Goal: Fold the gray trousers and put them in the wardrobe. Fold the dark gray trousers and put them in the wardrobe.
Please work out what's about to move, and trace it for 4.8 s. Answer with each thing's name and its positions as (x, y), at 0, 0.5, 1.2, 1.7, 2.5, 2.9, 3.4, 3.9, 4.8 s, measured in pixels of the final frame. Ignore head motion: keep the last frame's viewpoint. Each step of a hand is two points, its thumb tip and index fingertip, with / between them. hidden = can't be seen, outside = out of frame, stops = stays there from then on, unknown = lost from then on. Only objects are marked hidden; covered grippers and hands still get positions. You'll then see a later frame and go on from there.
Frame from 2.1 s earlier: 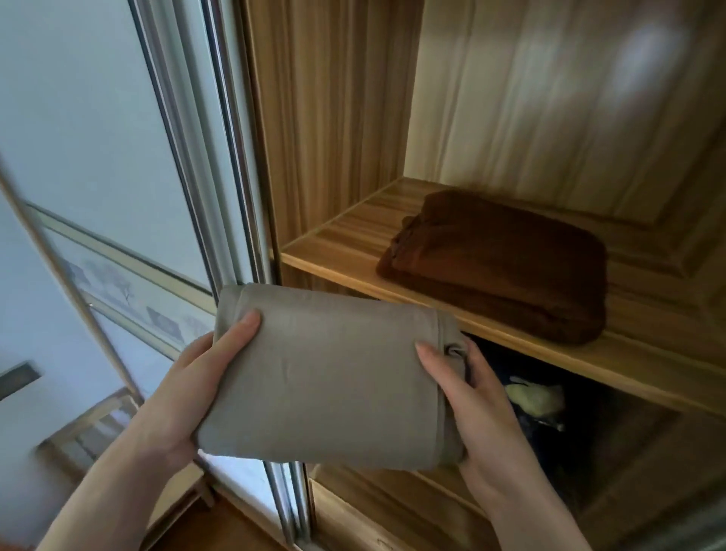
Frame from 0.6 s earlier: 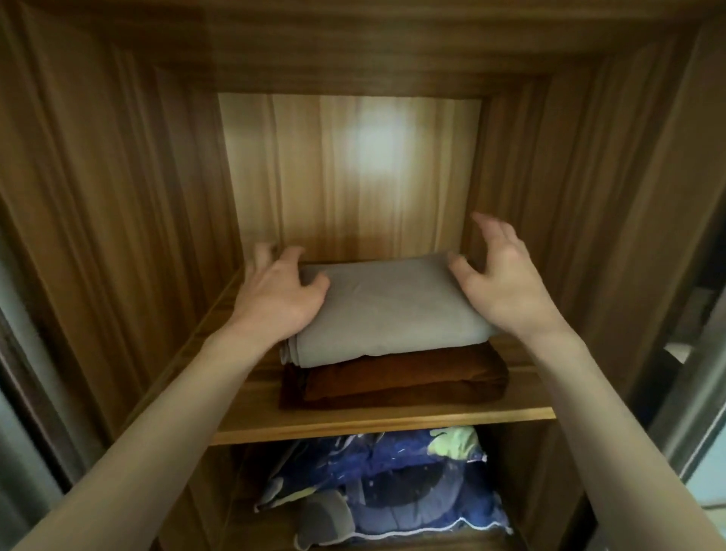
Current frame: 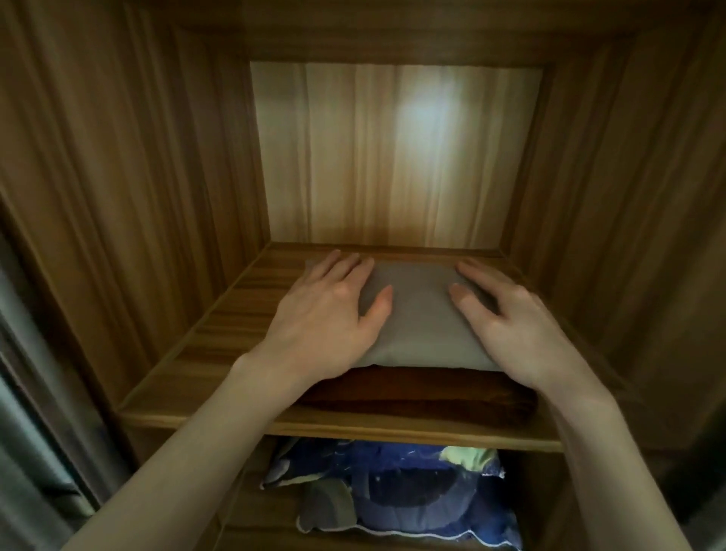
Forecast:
left hand: (392, 283)/(375, 252) (197, 405)/(173, 367) unknown
right hand: (452, 281)/(455, 255) (332, 355)/(335, 291) unknown

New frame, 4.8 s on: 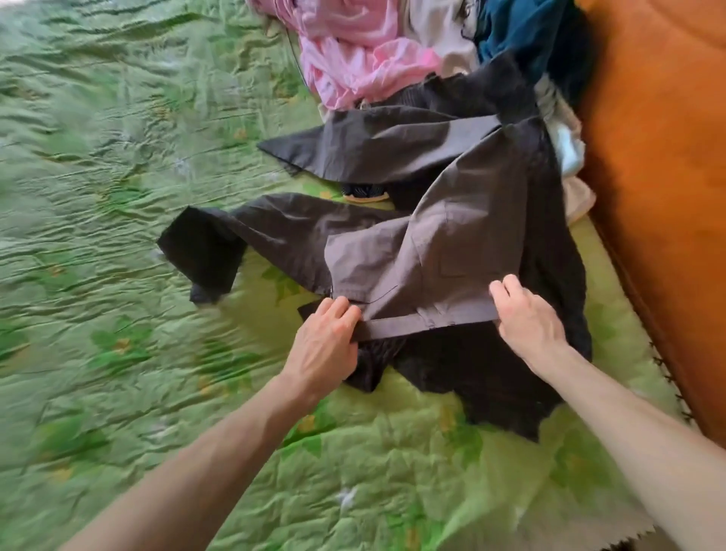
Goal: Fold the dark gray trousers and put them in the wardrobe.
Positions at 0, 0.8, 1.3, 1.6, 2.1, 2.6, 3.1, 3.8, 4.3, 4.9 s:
dark gray trousers: (408, 244) (76, 451) outside outside hidden hidden hidden hidden hidden hidden
left hand: (343, 347)/(352, 328) outside outside unknown
right hand: (516, 326)/(503, 301) (518, 407)/(406, 380) unknown

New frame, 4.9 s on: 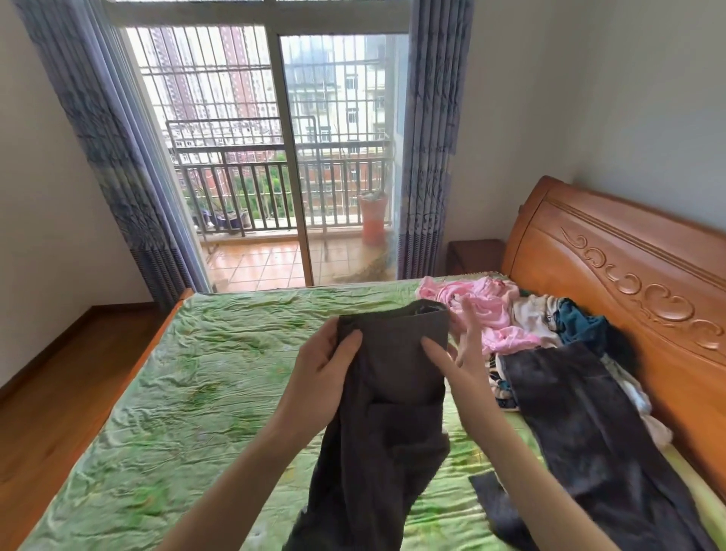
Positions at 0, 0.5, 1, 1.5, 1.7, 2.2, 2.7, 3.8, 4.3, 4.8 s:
dark gray trousers: (380, 432) (365, 391) (356, 297) (343, 217) (349, 201) (379, 338) (392, 467) (411, 521) stops
left hand: (355, 334)/(370, 330) (313, 272)/(329, 272) (282, 172)/(281, 181) (280, 85)/(277, 100) (290, 103)/(288, 115) (332, 320)/(336, 325) outside outside outside (391, 450)/(383, 429)
right hand: (421, 340)/(453, 298) (417, 297)/(414, 286) (363, 170)/(365, 170) (351, 81)/(363, 71) (364, 97)/(377, 94) (405, 320)/(412, 316) outside outside outside (401, 428)/(407, 414)

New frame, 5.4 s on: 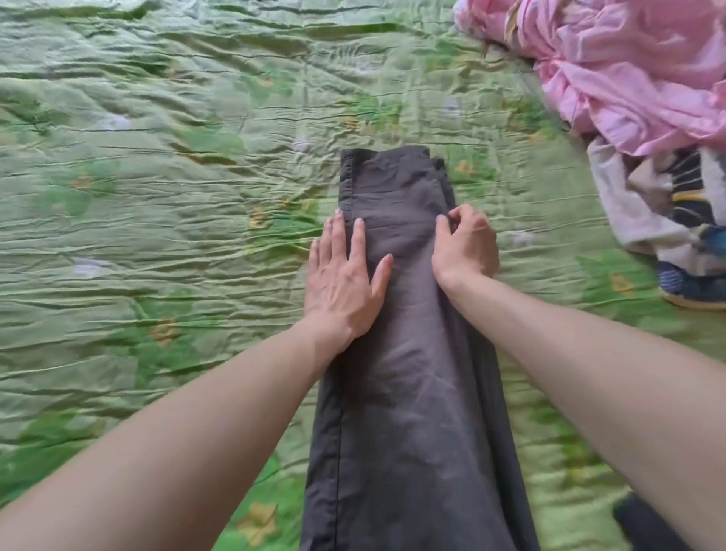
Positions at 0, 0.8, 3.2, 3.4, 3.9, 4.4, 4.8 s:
dark gray trousers: (408, 369) (419, 439) outside outside outside outside outside
left hand: (385, 256)/(355, 217) (400, 385)/(399, 333) outside outside outside outside outside
right hand: (444, 214)/(446, 224) (417, 362)/(427, 317) outside outside outside outside outside

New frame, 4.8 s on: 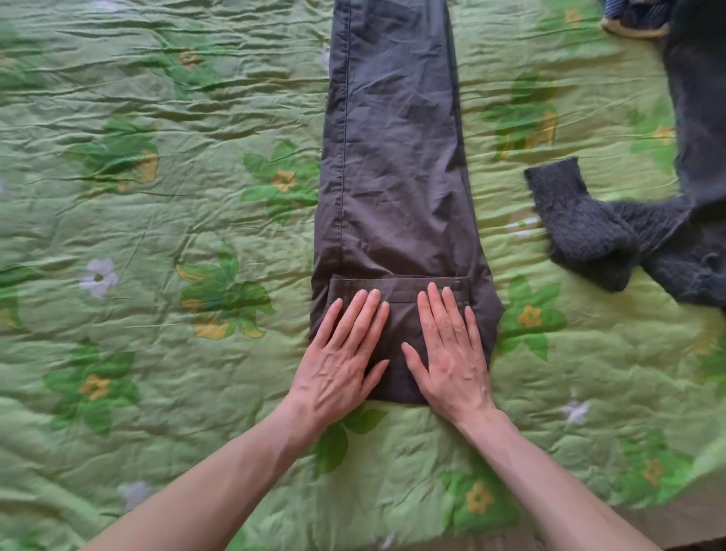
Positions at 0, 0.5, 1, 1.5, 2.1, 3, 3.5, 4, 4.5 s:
dark gray trousers: (399, 250) (398, 247) (412, 258) (413, 261) (403, 250) (402, 240) (403, 238) (409, 277) (405, 254)
left hand: (382, 359)/(379, 303) (341, 371)/(368, 325) (358, 387)/(379, 358) (344, 307)/(348, 311) (340, 264)/(335, 276) (376, 351)/(384, 275) (356, 345)/(376, 277) (357, 388)/(385, 359) (335, 272)/(340, 266)
right hand: (409, 340)/(428, 295) (449, 409)/(437, 336) (504, 394)/(496, 369) (510, 285)/(501, 285) (492, 246)/(491, 233) (418, 321)/(418, 272) (461, 350)/(453, 280) (502, 377)/(476, 340) (490, 261)/(495, 256)

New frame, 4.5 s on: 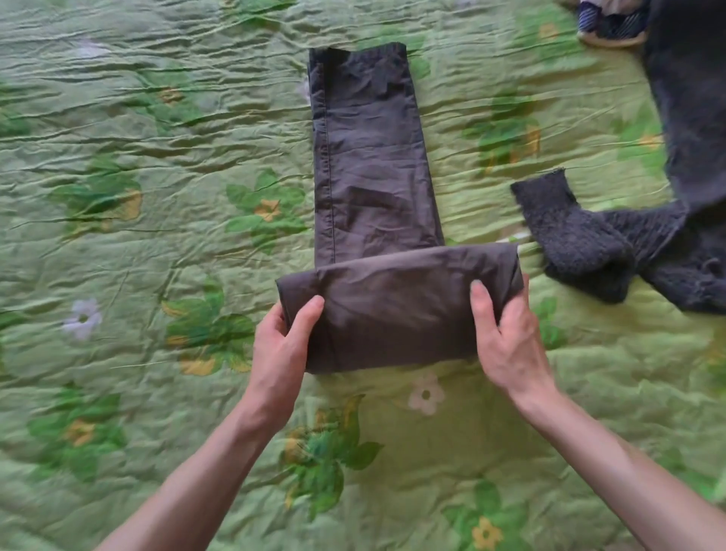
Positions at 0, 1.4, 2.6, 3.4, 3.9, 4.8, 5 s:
dark gray trousers: (391, 278) (386, 258) (375, 277) (365, 250) (368, 251) (365, 262) (352, 243)
left hand: (320, 302)/(326, 295) (346, 364)/(365, 293) (312, 314)/(313, 298) (319, 262)/(304, 220) (348, 326)/(347, 253) (290, 266)/(276, 253) (288, 256)/(277, 242)
right hand: (478, 283)/(485, 275) (404, 321)/(414, 270) (453, 282)/(460, 267) (411, 247)/(418, 208) (393, 268)/(401, 222) (430, 234)/(463, 193) (406, 195)/(447, 149)

